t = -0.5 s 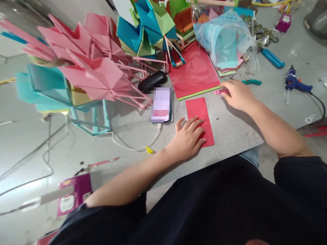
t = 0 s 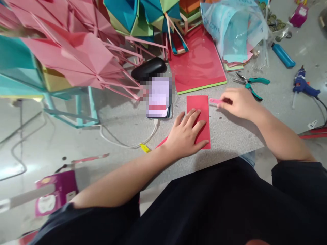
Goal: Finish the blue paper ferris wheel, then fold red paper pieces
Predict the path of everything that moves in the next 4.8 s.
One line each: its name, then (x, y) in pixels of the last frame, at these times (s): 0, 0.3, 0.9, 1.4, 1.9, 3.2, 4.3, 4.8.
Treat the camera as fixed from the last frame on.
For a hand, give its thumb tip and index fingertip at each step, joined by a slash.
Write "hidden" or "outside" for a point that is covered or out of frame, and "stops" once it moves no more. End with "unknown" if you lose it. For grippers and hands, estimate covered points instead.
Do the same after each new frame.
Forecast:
red paper sheet: (197, 124) (196, 125) (196, 125) (193, 125) (193, 124) (206, 132) (213, 168) (205, 148)
pink folding craft knife: (217, 102) (208, 119) (210, 101) (215, 94) (212, 102) (225, 108) (204, 114) (212, 100)
left hand: (207, 140)/(205, 123) (206, 140)/(201, 123) (205, 140)/(202, 122) (204, 138)/(199, 119) (204, 137)/(199, 116) (197, 132)/(199, 113) (199, 151)/(204, 154) (198, 142)/(205, 139)
right hand: (216, 104)/(221, 106) (211, 119)/(213, 122) (210, 102)/(214, 108) (215, 97)/(214, 99) (212, 102)/(215, 109) (221, 104)/(226, 112) (207, 115)/(210, 120) (209, 102)/(217, 104)

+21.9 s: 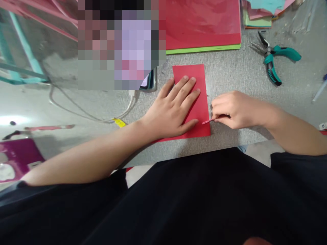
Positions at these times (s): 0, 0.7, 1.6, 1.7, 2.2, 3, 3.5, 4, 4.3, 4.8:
red paper sheet: (188, 107) (190, 108) (200, 117) (201, 117) (205, 125) (202, 102) (203, 135) (213, 123) (212, 126) (211, 122)
pink folding craft knife: (209, 121) (208, 138) (245, 79) stops
left hand: (198, 121)/(201, 90) (198, 122)/(203, 91) (199, 142)/(212, 121) (199, 138)/(212, 126) (199, 143)/(209, 126) (181, 87)/(180, 74) (199, 118)/(202, 112) (192, 141)/(200, 99) (205, 135)/(212, 108) (199, 125)/(205, 101)
right hand: (213, 117)/(219, 123) (212, 133)/(221, 138) (212, 106)/(197, 82) (215, 105)/(193, 87) (216, 96)/(202, 68) (242, 67)/(243, 55) (216, 106)/(212, 83) (221, 104)/(212, 92) (216, 101)/(212, 97) (219, 90)/(215, 92)

